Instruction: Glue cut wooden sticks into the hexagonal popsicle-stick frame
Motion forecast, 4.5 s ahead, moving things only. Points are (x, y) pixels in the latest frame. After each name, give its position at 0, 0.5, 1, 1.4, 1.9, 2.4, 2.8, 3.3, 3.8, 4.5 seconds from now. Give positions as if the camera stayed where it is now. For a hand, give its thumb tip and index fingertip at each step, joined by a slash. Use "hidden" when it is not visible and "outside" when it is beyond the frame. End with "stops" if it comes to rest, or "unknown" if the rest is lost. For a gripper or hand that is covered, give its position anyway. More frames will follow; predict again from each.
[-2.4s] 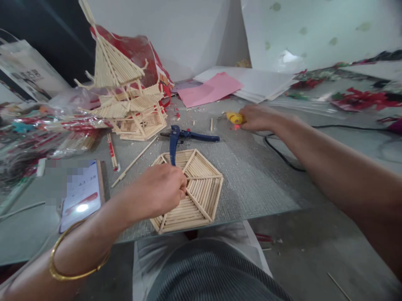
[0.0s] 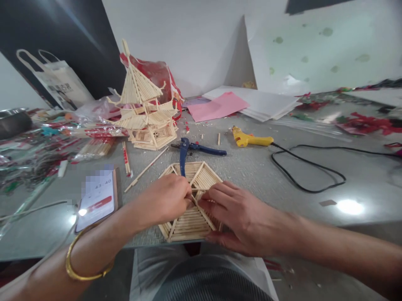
hexagonal wooden stick frame: (190, 201) (191, 196) (191, 194) (191, 195) (195, 197) (194, 194) (194, 196) (192, 193) (193, 190) (164, 159)
left hand: (187, 198)/(185, 208) (186, 210)/(197, 216) (189, 215)/(196, 219) (195, 222)/(200, 221) (170, 198)/(188, 193) (185, 208)/(194, 214) (174, 208)/(194, 196) (196, 220)/(199, 207) (200, 223)/(201, 203) (151, 146)/(150, 140)
right hand: (210, 237)/(203, 213) (217, 232)/(209, 212) (217, 231)/(211, 213) (218, 234)/(216, 218) (219, 232)/(208, 210) (219, 229)/(209, 208) (223, 230)/(221, 216) (223, 227)/(228, 223) (225, 227)/(229, 219) (225, 171)/(215, 174)

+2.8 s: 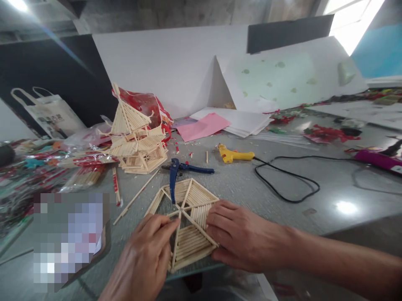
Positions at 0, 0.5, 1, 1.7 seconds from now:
hexagonal wooden stick frame: (184, 221) (182, 217) (182, 215) (151, 187)
left hand: (164, 237)/(184, 221) (188, 247)/(190, 232) (192, 250)/(191, 228) (138, 178)/(137, 169)
right hand: (214, 255)/(212, 240) (214, 252)/(220, 246) (215, 252)/(219, 241) (205, 195)/(198, 198)

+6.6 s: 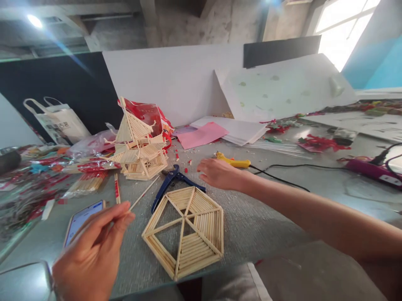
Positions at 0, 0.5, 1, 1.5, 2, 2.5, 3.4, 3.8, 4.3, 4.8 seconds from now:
right hand: (200, 176)/(199, 175) (188, 176)/(190, 174) unknown

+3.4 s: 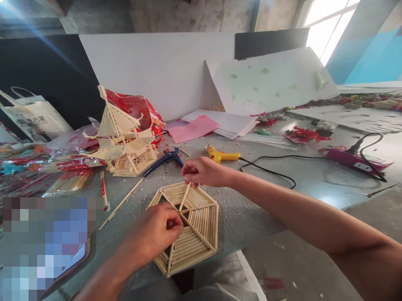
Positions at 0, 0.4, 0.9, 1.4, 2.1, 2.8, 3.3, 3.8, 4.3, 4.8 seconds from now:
short cut wooden stick: (185, 153) (185, 153) (185, 153) (185, 153) (182, 167) (177, 189) (178, 200) (178, 210) (178, 221) (179, 222)
left hand: (179, 227)/(181, 233) (177, 227)/(180, 232) (180, 226)/(180, 235) (159, 184)/(160, 190) (159, 180)/(159, 175) (178, 190)/(180, 190) (171, 177)/(172, 178) (179, 197)/(178, 199) (180, 224)/(186, 226) (178, 225)/(180, 231)
right hand: (188, 179)/(186, 178) (187, 184)/(186, 185) (187, 186)/(187, 187) (198, 154)/(197, 156) (199, 177)/(199, 181) (190, 190)/(183, 192) (190, 198)/(181, 195) (190, 224)/(192, 226) (192, 224)/(192, 228) (193, 227)/(192, 228)

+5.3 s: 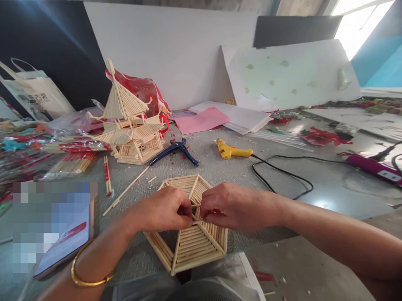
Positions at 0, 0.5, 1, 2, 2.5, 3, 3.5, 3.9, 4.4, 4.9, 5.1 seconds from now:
blue cutter: (178, 146) (178, 146) (178, 146) (181, 119) (184, 95) (188, 100) (198, 159) (195, 163) (200, 160) (196, 156) (191, 152)
short cut wooden stick: (197, 222) (198, 219) (202, 212) (155, 141) (153, 138) (151, 135) (161, 143) (167, 145) (164, 144) (154, 145) (167, 142)
left hand: (188, 222)/(189, 227) (191, 222)/(188, 229) (194, 217)/(198, 222) (153, 152)/(154, 157) (149, 124)/(146, 131) (149, 129)/(146, 139) (161, 151)/(162, 154) (165, 154)/(167, 155) (164, 153)/(163, 155) (156, 147)/(156, 151) (168, 150)/(167, 155)
right hand: (210, 216)/(209, 226) (209, 216)/(208, 226) (212, 215)/(215, 218) unknown

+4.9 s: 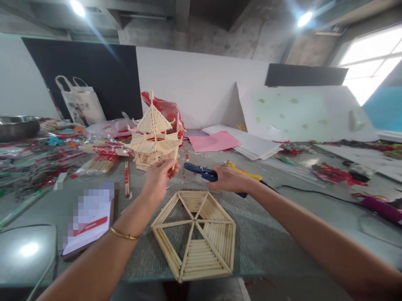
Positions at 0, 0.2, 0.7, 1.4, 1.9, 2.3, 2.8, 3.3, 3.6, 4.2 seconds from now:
blue cutter: (208, 174) (204, 170) (189, 159) (202, 148) (211, 175) (207, 176) (208, 175) (207, 174) (205, 174) (204, 172)
short cut wooden stick: (175, 159) (187, 158) (178, 151) (182, 150) (182, 154) (183, 154) (184, 155) (183, 157) stops
left hand: (178, 161)/(177, 164) (188, 165)/(186, 169) (180, 160)/(179, 163) (182, 159)/(181, 161) (181, 162)/(182, 163) (180, 162)/(179, 162) (182, 163)/(180, 163) (183, 164)/(178, 164) stops
right hand: (209, 185)/(212, 180) (198, 181)/(208, 177) (194, 169)/(201, 168) (201, 162)/(200, 164) (216, 186)/(217, 187) (212, 188)/(215, 189) (211, 186)/(214, 188) (212, 185)/(216, 188) (210, 186)/(215, 189) (209, 184)/(214, 186)

